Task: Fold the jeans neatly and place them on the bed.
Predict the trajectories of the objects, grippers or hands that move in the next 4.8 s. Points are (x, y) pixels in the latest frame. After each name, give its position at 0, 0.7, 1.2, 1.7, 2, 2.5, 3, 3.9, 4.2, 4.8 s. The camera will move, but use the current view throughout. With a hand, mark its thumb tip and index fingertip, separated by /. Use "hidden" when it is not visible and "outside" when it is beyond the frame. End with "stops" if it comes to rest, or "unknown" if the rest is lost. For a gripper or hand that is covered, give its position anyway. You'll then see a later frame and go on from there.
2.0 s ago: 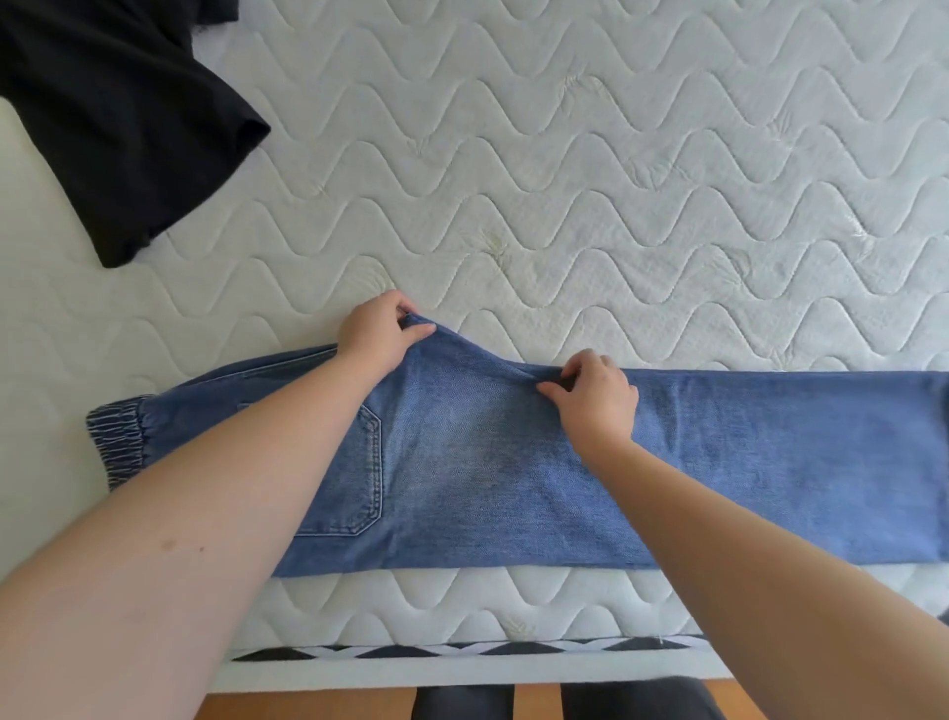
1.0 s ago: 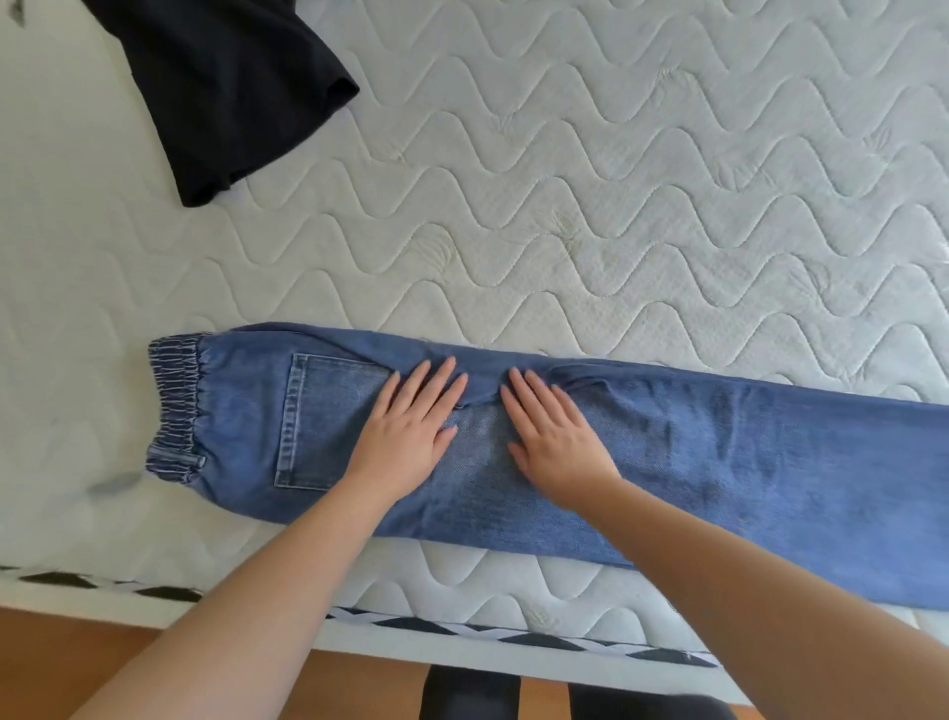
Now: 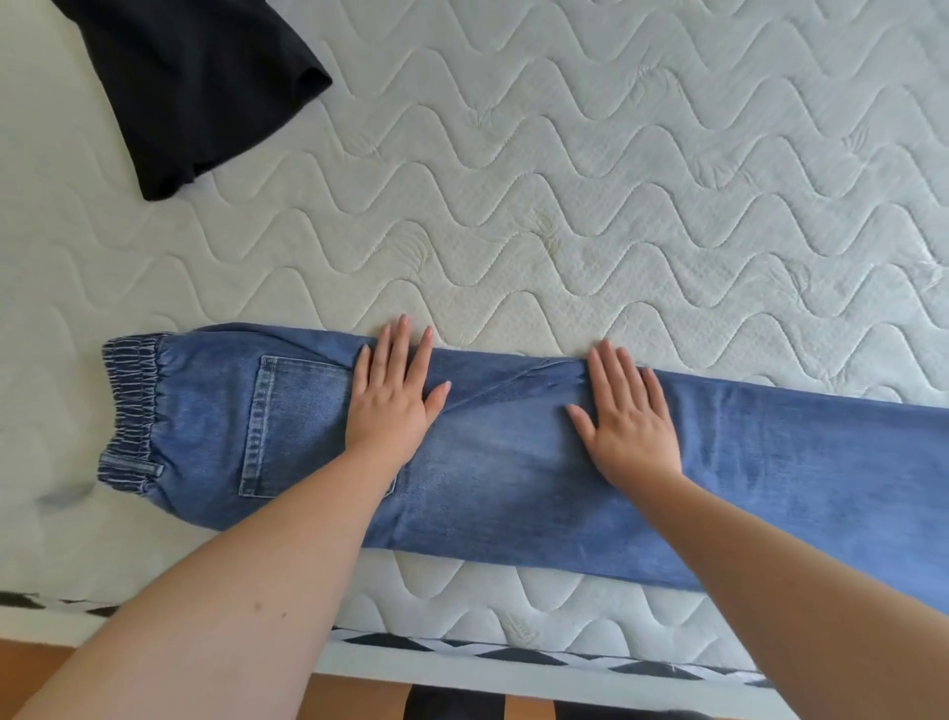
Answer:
blue jeans: (519, 460) (588, 473) (645, 478) (701, 480) (666, 477) (520, 480) (413, 461) (407, 455) (414, 454) (416, 448)
left hand: (442, 382)/(419, 329) (615, 435)/(616, 379) (775, 505)/(811, 444) (791, 503)/(800, 440) (786, 491)/(801, 440) (532, 415)/(510, 363) (416, 430)/(419, 383) (448, 410)/(422, 427) (451, 427)/(418, 447) (407, 413)/(392, 393)
right hand: (575, 403)/(602, 352) (780, 485)/(824, 443) (941, 514)/outside outside outside (754, 484)/(786, 417) (488, 454)/(516, 392) (492, 463)/(468, 422) (516, 448)/(494, 393) (434, 418)/(441, 363)

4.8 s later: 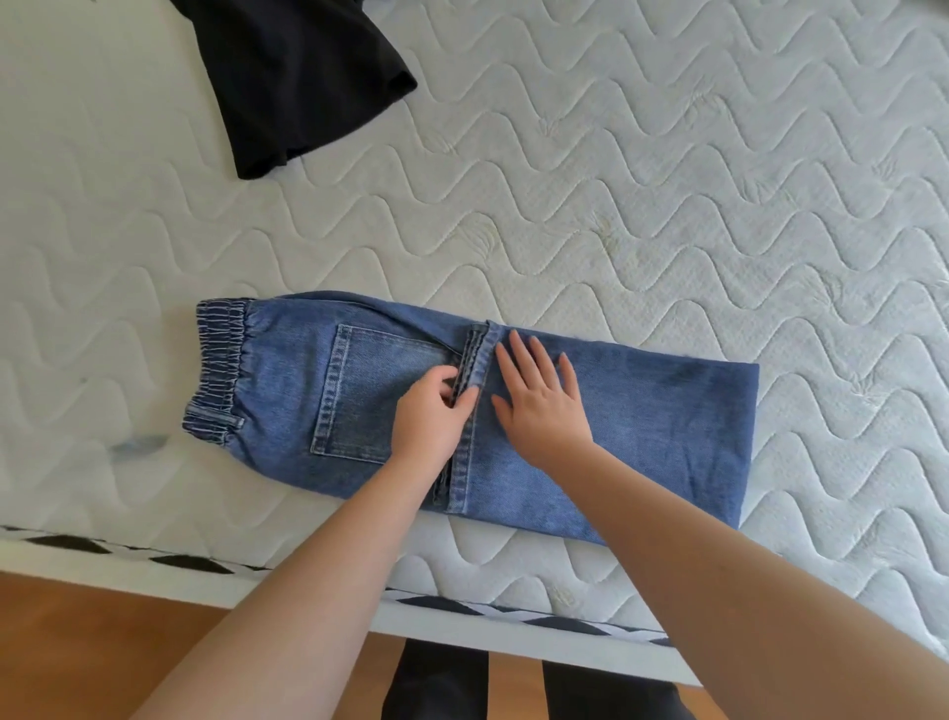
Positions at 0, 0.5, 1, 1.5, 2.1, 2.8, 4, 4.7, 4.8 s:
blue jeans: (477, 419) (472, 412) (477, 410) (466, 411) (578, 437) (608, 444) (593, 439) stops
left hand: (473, 385)/(456, 367) (412, 371)/(408, 373) (266, 365)/(208, 340) (253, 370)/(237, 344) (481, 388)/(499, 283) (625, 394)/(620, 374) (582, 395)/(584, 363) (567, 416)/(579, 363) (570, 414)/(578, 362)
right hand: (497, 392)/(504, 342) (477, 388)/(485, 339) (451, 381)/(476, 334) (451, 383)/(476, 332) (554, 381)/(534, 331) (662, 415)/(670, 401) (623, 411)/(633, 377) (609, 412)/(631, 369) (613, 411)/(635, 369)

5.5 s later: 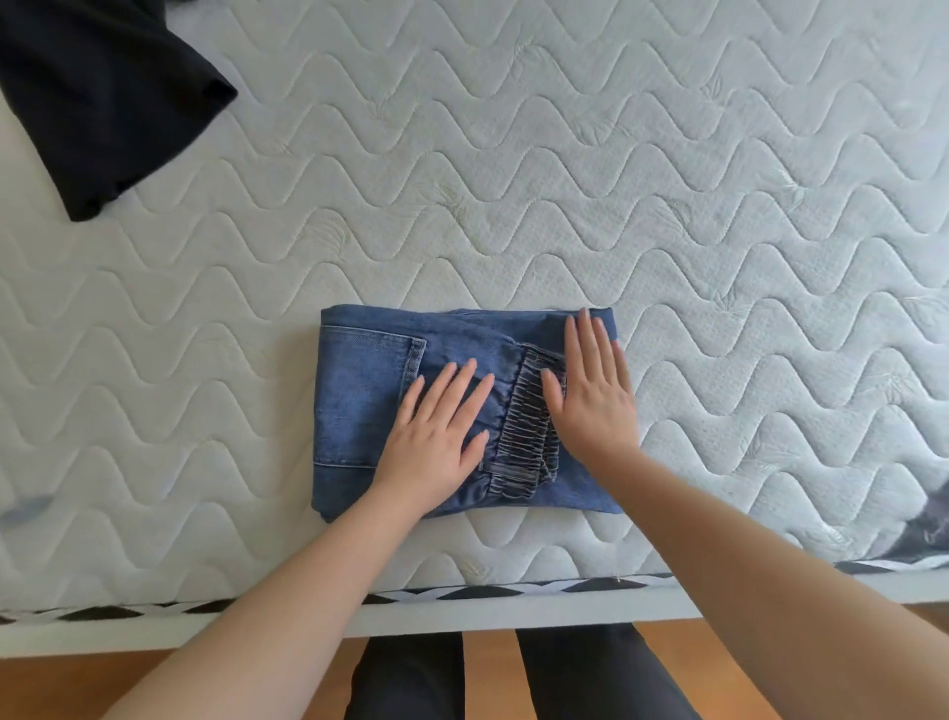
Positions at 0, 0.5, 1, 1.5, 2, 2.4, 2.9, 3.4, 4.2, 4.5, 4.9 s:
blue jeans: (472, 410) (469, 409) (470, 412) (462, 413) (461, 426) (454, 600) hidden hidden hidden hidden hidden
left hand: (478, 430)/(477, 377) (509, 414)/(503, 359) (310, 374)/(311, 384) (324, 369)/(354, 378) (345, 421)/(314, 374) (176, 538)/(89, 397) unknown
right hand: (550, 370)/(578, 324) (559, 351)/(584, 305) (585, 378)/(595, 407) (520, 405)/(570, 373) (539, 408)/(581, 375) (654, 581)/(753, 514) unknown

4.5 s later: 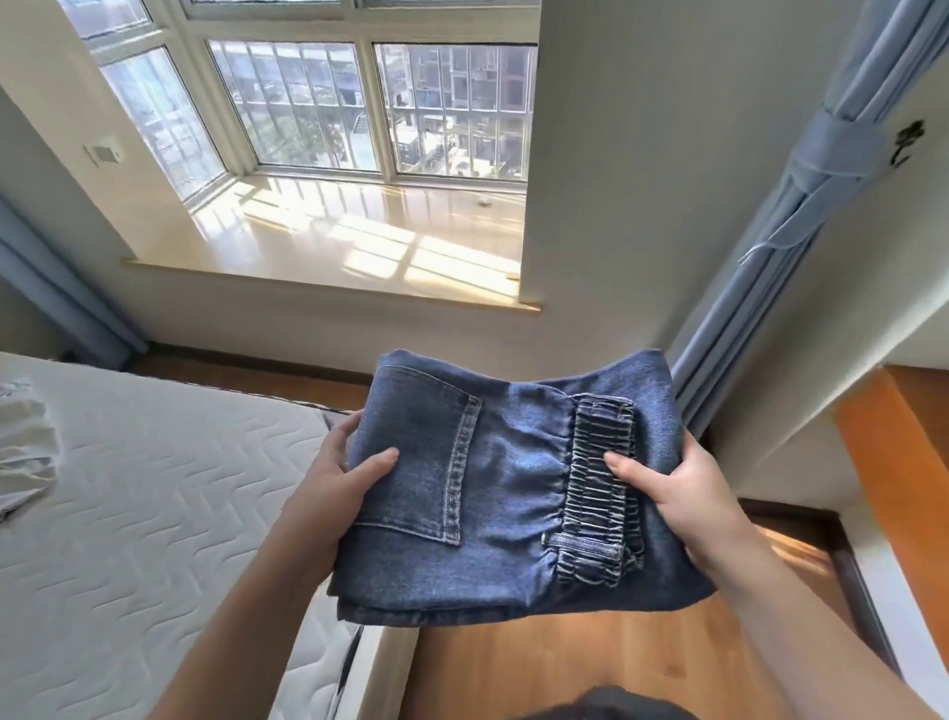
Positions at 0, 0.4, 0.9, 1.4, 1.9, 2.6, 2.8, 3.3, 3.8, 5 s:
blue jeans: (516, 491) (565, 377) (507, 321) (429, 279) (397, 239) (285, 241) (251, 247) (179, 247) (147, 297) (152, 453)
left hand: (395, 449)/(378, 409) (477, 360)/(458, 331) (431, 337)/(410, 319) (373, 310)/(346, 296) (348, 270)/(325, 264) (252, 282)/(219, 274) (217, 288)/(182, 283) (150, 288)/(113, 290) (121, 338)/(84, 344) (92, 510)/(97, 536)
right hand: (603, 459)/(626, 422) (621, 365)/(635, 349) (546, 307)/(552, 295) (460, 266)/(463, 249) (420, 227)/(420, 218) (304, 232)/(301, 223) (272, 237)/(268, 231) (201, 244)/(190, 229) (163, 285)/(155, 280) (169, 408)/(175, 410)

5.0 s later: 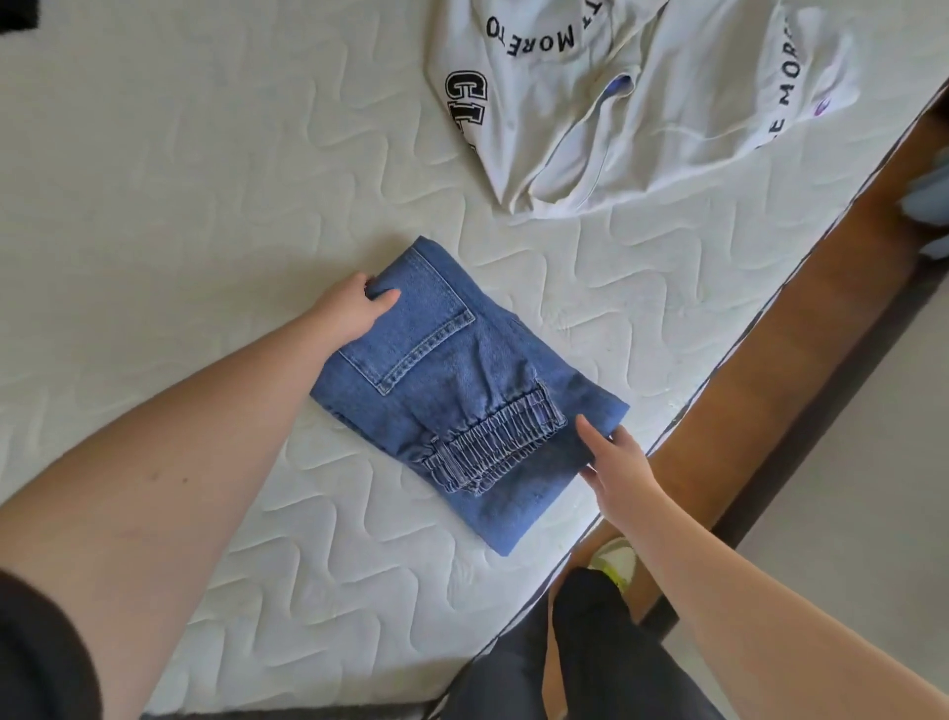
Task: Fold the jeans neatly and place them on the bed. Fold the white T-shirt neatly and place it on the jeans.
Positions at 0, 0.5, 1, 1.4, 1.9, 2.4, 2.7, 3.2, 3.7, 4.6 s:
left hand: (399, 289)/(375, 289) (445, 358)/(415, 315) (462, 431)/(430, 403) (540, 510)/(490, 460) (534, 580)/(513, 523) outside outside unknown
right hand: (577, 419)/(579, 419) (589, 400)/(607, 369) (484, 371)/(482, 323) (550, 433)/(555, 381) (628, 483)/(637, 424) outside outside outside outside outside

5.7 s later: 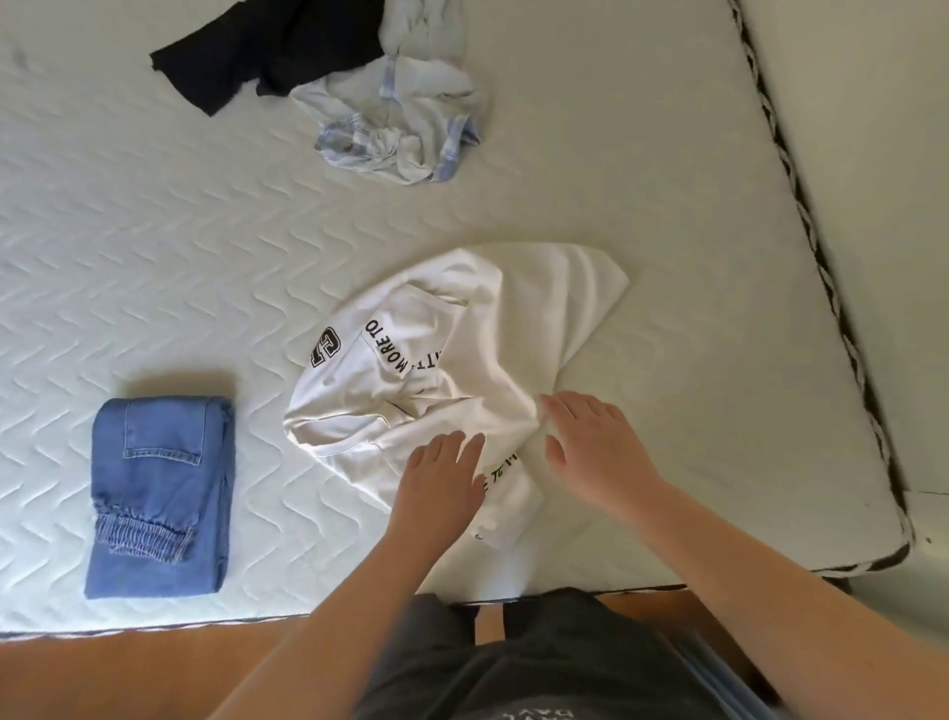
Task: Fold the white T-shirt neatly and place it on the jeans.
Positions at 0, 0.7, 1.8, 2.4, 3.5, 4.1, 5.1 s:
white T-shirt with black lettering: (452, 371) (449, 371) (410, 373) (386, 419) (465, 307) (426, 470) (418, 465)
left hand: (471, 500)/(471, 456) (521, 409)/(529, 370) (470, 402)/(470, 374) (349, 419)/(367, 387) (103, 119)/(144, 179) (367, 385)/(384, 399) (432, 471)/(422, 452)
right hand: (556, 444)/(549, 404) (565, 371)/(570, 339) (481, 399)/(459, 371) (440, 405)/(450, 361) (640, 196)/(649, 165) (364, 478)/(384, 398) (459, 419)/(442, 451)

